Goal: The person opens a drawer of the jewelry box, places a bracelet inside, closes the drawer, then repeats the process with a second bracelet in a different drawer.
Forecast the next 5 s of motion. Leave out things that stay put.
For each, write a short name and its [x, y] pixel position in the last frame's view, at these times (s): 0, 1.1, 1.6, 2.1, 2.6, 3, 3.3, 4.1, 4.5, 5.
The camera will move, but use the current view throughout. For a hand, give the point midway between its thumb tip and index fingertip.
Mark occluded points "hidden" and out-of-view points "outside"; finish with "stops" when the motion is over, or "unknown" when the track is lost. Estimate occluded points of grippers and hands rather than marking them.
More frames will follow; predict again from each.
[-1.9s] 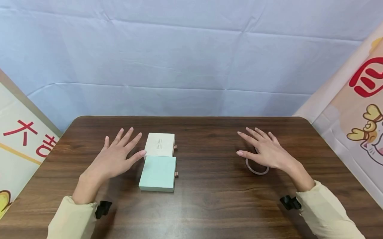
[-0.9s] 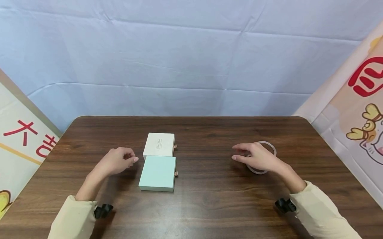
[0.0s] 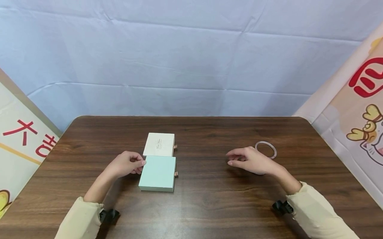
right hand: [232, 159] [211, 160] [198, 164] [190, 167] [184, 169] [183, 171] [181, 172] [182, 173] stops

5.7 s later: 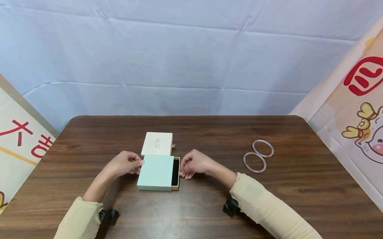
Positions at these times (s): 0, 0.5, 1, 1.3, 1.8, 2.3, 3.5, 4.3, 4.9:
black-lined drawer of the mint jewelry box: [176, 173] [176, 173] [178, 173] [178, 173] [180, 173] [181, 174] [184, 174] stops
right hand: [187, 172] [188, 172] [190, 172] [192, 172] [196, 172] [199, 173] [203, 173] [205, 173] [208, 174]

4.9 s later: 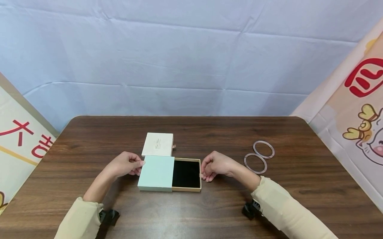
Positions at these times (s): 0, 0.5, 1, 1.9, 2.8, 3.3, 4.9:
right hand: [208, 175] [210, 175] [210, 175] [211, 174] [214, 169] [229, 157] [257, 149]

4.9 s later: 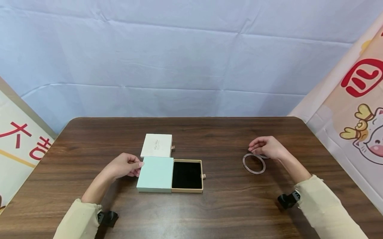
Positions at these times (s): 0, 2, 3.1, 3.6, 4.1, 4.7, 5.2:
pale lilac bangle bracelet: [254, 163] [242, 162] [242, 159] [241, 157] [237, 155] [231, 154] [225, 156]
right hand: [255, 150] [251, 154] [253, 152] [253, 150] [249, 148] [243, 148] [237, 149]

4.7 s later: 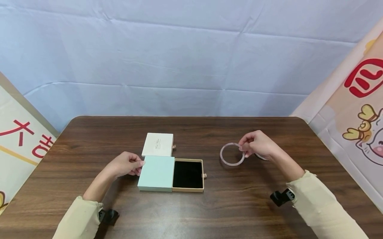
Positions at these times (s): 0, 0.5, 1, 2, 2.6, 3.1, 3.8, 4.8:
pale lilac bangle bracelet: [232, 154] [226, 156] [218, 158] [206, 165] [202, 168] [202, 169] [201, 168] [198, 169]
right hand: [244, 148] [238, 149] [230, 151] [216, 157] [213, 159] stops

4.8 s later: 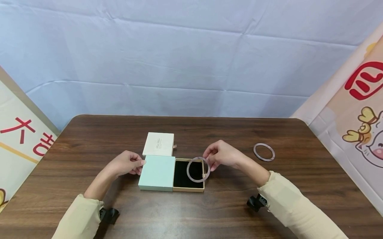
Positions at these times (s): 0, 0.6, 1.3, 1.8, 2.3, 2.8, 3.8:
pale lilac bangle bracelet: [198, 169] [196, 171] [194, 171] [193, 172] [191, 173] stops
right hand: [211, 160] [209, 162] [207, 162] [206, 162] [206, 163] [206, 163] [212, 169]

